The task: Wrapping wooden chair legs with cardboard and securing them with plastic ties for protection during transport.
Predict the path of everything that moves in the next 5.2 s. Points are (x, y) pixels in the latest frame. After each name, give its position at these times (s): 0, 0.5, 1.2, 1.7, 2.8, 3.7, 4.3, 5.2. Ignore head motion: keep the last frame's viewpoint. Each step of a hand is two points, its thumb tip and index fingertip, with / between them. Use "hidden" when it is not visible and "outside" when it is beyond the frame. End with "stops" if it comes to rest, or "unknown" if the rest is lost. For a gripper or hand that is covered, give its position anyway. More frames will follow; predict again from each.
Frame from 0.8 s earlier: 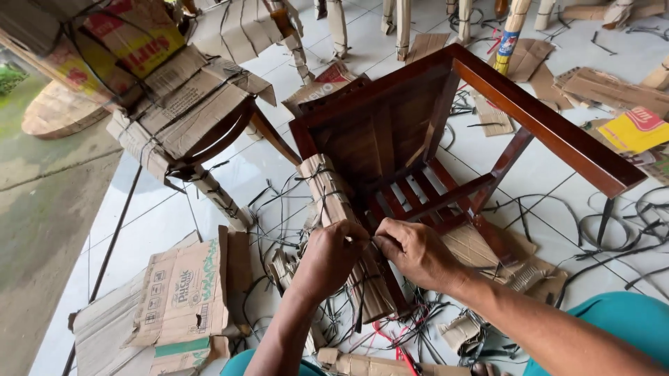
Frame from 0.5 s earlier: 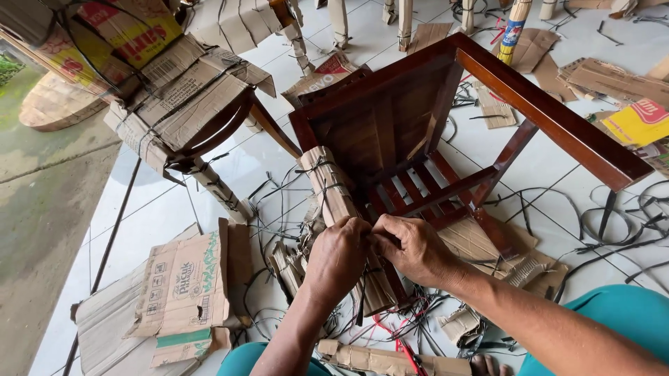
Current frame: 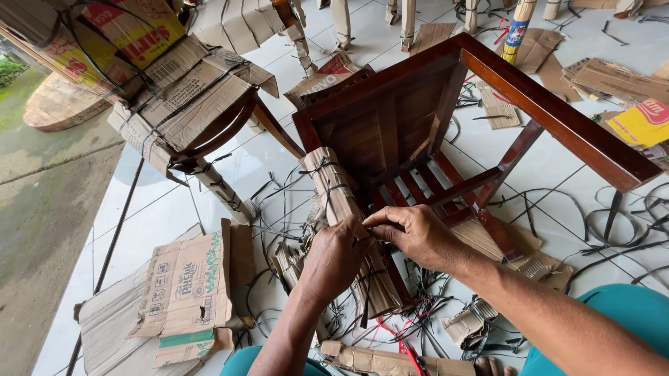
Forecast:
left hand: (367, 245)/(364, 239) (367, 247)/(361, 241) (364, 235)/(355, 214) (360, 233)/(352, 212) (359, 245)/(349, 204) (368, 241)/(366, 235) (367, 236)/(366, 233) (364, 241)/(361, 242)
right hand: (375, 229)/(365, 227) (369, 230)/(366, 230) (372, 230)/(369, 225) (374, 234)/(366, 230) (375, 231)/(375, 234) (365, 223)/(368, 235) (365, 217)/(369, 236) (373, 228)/(363, 228)

